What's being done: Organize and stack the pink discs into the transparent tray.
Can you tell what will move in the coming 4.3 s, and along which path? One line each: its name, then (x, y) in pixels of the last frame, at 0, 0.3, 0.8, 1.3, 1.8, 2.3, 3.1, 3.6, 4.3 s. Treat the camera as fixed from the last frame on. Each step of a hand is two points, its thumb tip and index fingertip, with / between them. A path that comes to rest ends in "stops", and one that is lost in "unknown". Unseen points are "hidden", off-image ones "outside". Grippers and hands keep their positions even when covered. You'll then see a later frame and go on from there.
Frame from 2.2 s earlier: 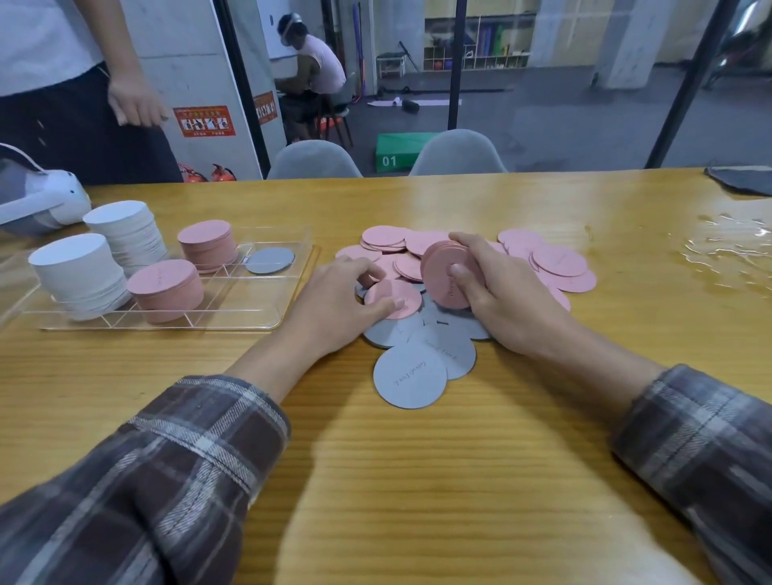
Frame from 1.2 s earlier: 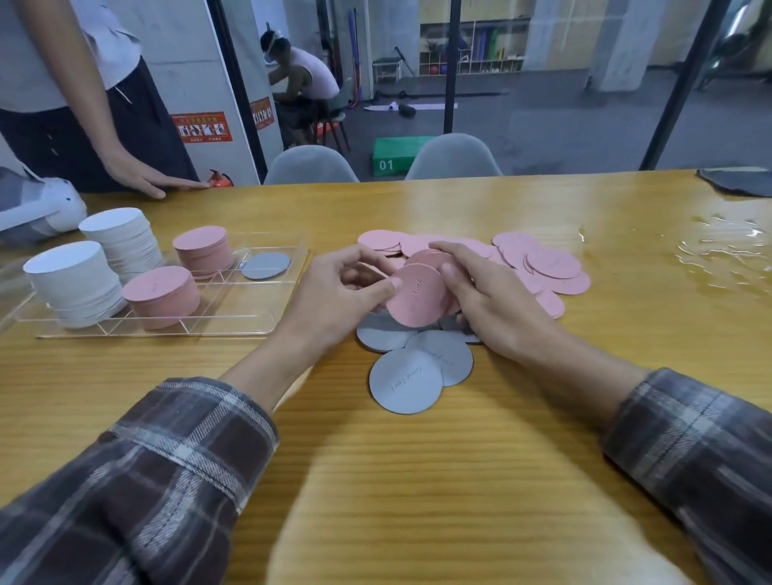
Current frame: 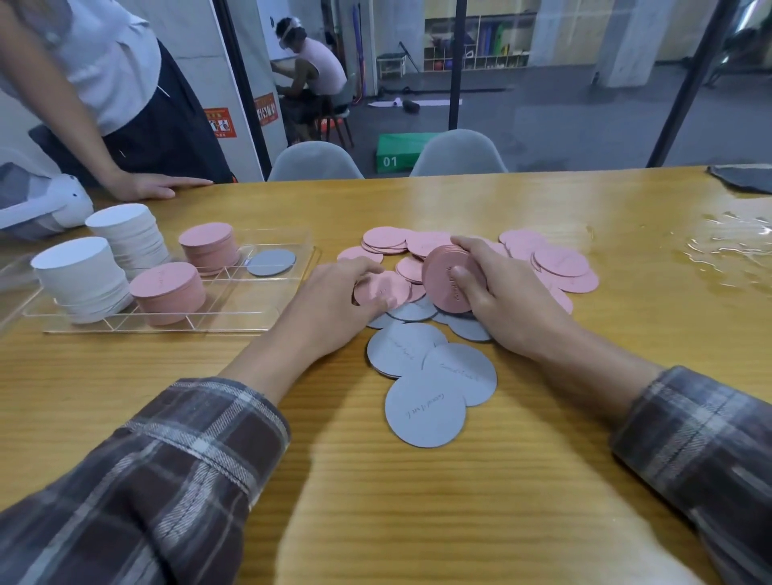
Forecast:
pink disc: (382, 289) (385, 292) (390, 302) (434, 290) hidden hidden hidden hidden hidden
pink disc: hidden hidden hidden hidden (385, 295) (420, 290) hidden hidden hidden
pink disc: (359, 256) (359, 256) (359, 256) (359, 256) (359, 256) hidden hidden (360, 274) (350, 279)
left hand: (390, 296)/(384, 273) (390, 305)/(377, 258) (376, 288)/(384, 272) (412, 294)/(398, 288) (389, 298)/(385, 265) (395, 284)/(393, 278) (407, 272)/(396, 281) (361, 275)/(357, 282) (347, 265)/(357, 250)
right hand: (459, 268)/(455, 237) (456, 270)/(452, 239) (458, 266)/(452, 237) (442, 273)/(436, 245) (455, 271)/(455, 234) (456, 262)/(448, 238) (442, 273)/(443, 237) (452, 269)/(453, 236) (451, 272)/(450, 236)

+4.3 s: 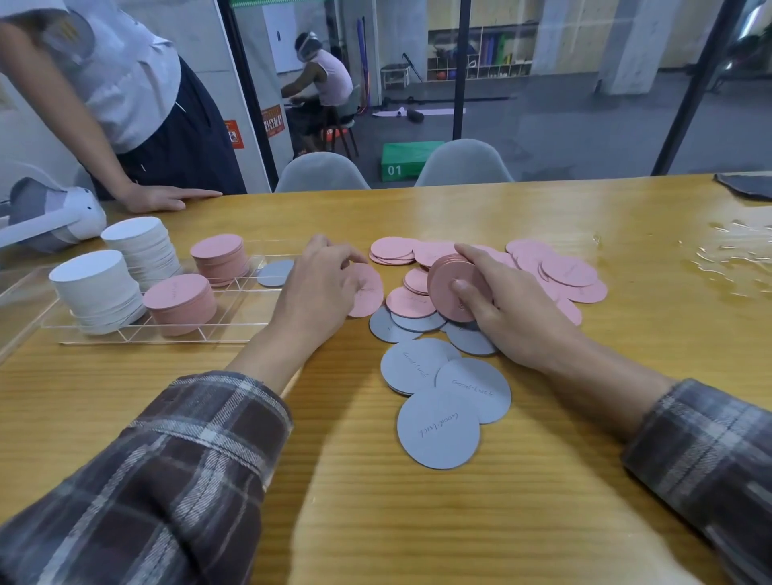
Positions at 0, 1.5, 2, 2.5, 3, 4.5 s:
stack of pink discs: (457, 288) (481, 289) (474, 287) (476, 291) (504, 289) (483, 298)
pink disc: hidden (415, 310) (453, 313) hidden hidden hidden
pink disc: hidden hidden hidden hidden (425, 293) (484, 306)
left hand: (356, 276)/(366, 261) (408, 308)/(410, 269) (444, 304)/(450, 274) (442, 283)/(439, 271) (430, 294)/(425, 299) (463, 296)/(449, 296)
right hand: (459, 283)/(458, 247) (486, 286)/(486, 244) (482, 284)/(473, 248) (481, 289)/(481, 243) (510, 284)/(511, 241) (486, 300)/(489, 245)

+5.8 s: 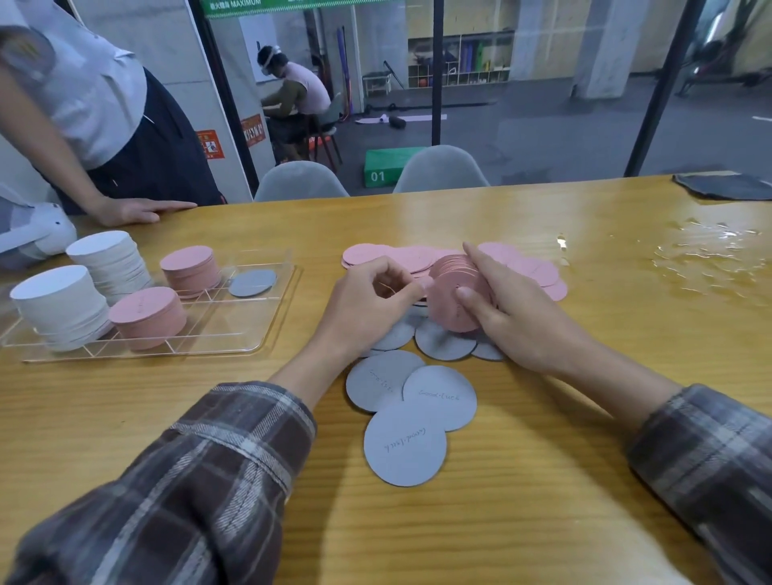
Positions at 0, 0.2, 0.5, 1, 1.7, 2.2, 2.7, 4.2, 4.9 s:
stack of pink discs: (457, 293) (475, 285) (485, 287) (480, 291) (472, 295) (462, 290) (452, 295) (152, 280) (174, 241)
pink disc: hidden hidden hidden (413, 304) (471, 302) hidden hidden hidden hidden
left hand: (430, 282)/(412, 292) (407, 285)/(406, 281) (417, 280)/(413, 256) (415, 305)/(414, 287) (452, 295)/(439, 284) (449, 305)/(436, 254) (438, 299)/(426, 253) (131, 272)/(133, 280) (156, 236)/(145, 263)
right hand: (461, 289)/(468, 242) (478, 281)/(482, 237) (488, 283)/(489, 242) (483, 287)/(486, 242) (469, 292)/(467, 247) (468, 306)/(475, 253) (472, 306)/(468, 272) (168, 263)/(191, 272) (193, 228)/(216, 254)

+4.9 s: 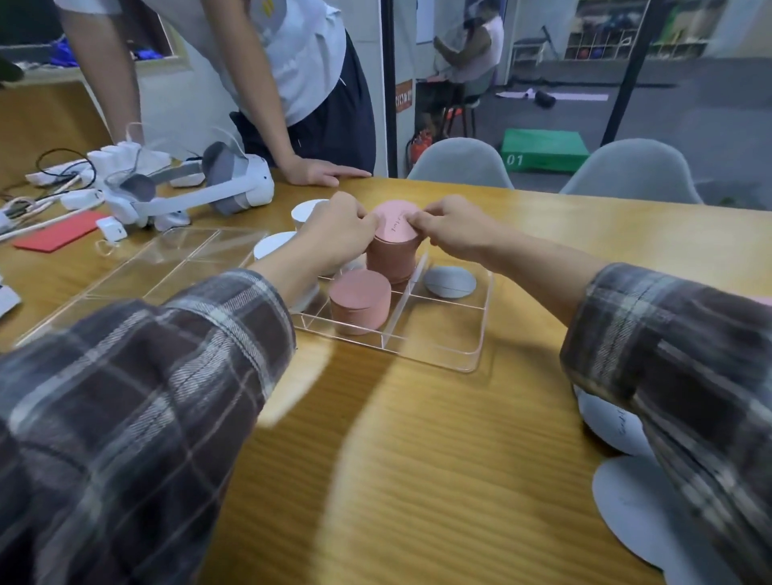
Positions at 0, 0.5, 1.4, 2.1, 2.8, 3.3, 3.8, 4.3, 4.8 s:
small stack of pink discs: hidden hidden hidden (744, 380) (753, 395) outside outside outside outside
pink disc: hidden hidden hidden hidden hidden hidden (740, 396) (728, 384) outside
left hand: (375, 216)/(363, 243) (394, 253)/(387, 199) (443, 228)/(443, 177) (728, 370)/(692, 349) (684, 374)/(698, 352) (740, 355)/(762, 318) (745, 407)/(737, 356) (719, 358)/(723, 349) (767, 369)/(739, 357)
right hand: (409, 212)/(423, 244) (432, 241)/(409, 240) (494, 258)/(496, 227) outside/(754, 356) (764, 399)/(748, 367) outside outside outside outside

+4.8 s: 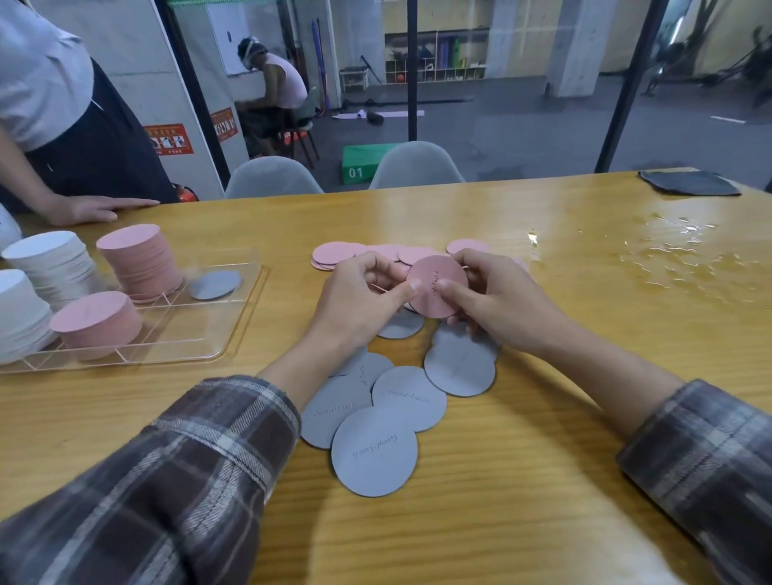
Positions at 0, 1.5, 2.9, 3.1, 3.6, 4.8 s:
pink disc: hidden hidden (384, 304) (392, 313) (432, 297) hidden
left hand: (415, 285)/(402, 282) (387, 304)/(386, 289) (392, 328)/(383, 290) (382, 298)/(379, 283) (398, 279)/(396, 272) (410, 288)/(397, 287)
right hand: (440, 282)/(439, 283) (458, 273)/(449, 282) (454, 276)/(450, 277) (458, 272)/(449, 276) (434, 289)/(428, 274) (436, 291)/(426, 278)

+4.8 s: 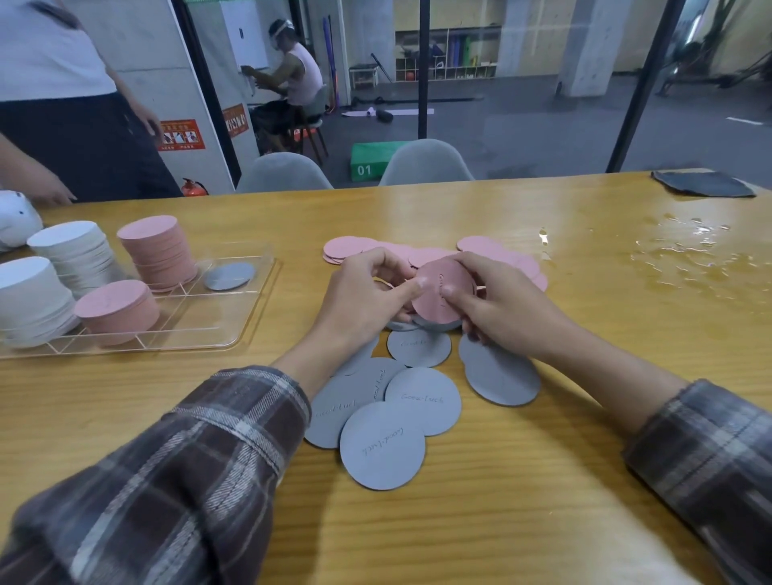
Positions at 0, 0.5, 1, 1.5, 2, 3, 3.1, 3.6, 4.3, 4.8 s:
small stack of pink discs: (443, 291) (461, 278) (442, 287) (463, 279) (461, 279) (481, 276) (498, 273) (529, 268) (521, 272) (508, 281)
pink disc: hidden (395, 294) (437, 289) hidden hidden hidden hidden hidden hidden hidden
pink disc: hidden hidden hidden (411, 283) (399, 303) (480, 277) hidden hidden hidden hidden
pink disc: hidden hidden hidden hidden hidden hidden hidden (490, 295) (491, 283) (507, 282)
left hand: (421, 282)/(408, 281) (390, 293)/(389, 268) (418, 275)/(410, 275) (414, 302)/(407, 300) (409, 311)/(403, 288) (462, 276)/(443, 272) (465, 264)/(456, 272) (497, 296)/(488, 299) (480, 294)/(468, 253) (491, 281)/(487, 254)
right hand: (447, 285)/(437, 273) (466, 270)/(457, 259) (449, 268)/(438, 276) (470, 267)/(460, 253) (471, 269)/(458, 252) (490, 264)/(470, 252) (509, 263)/(490, 248) (542, 256)/(540, 259) (533, 261)/(513, 259) (514, 275)/(506, 254)

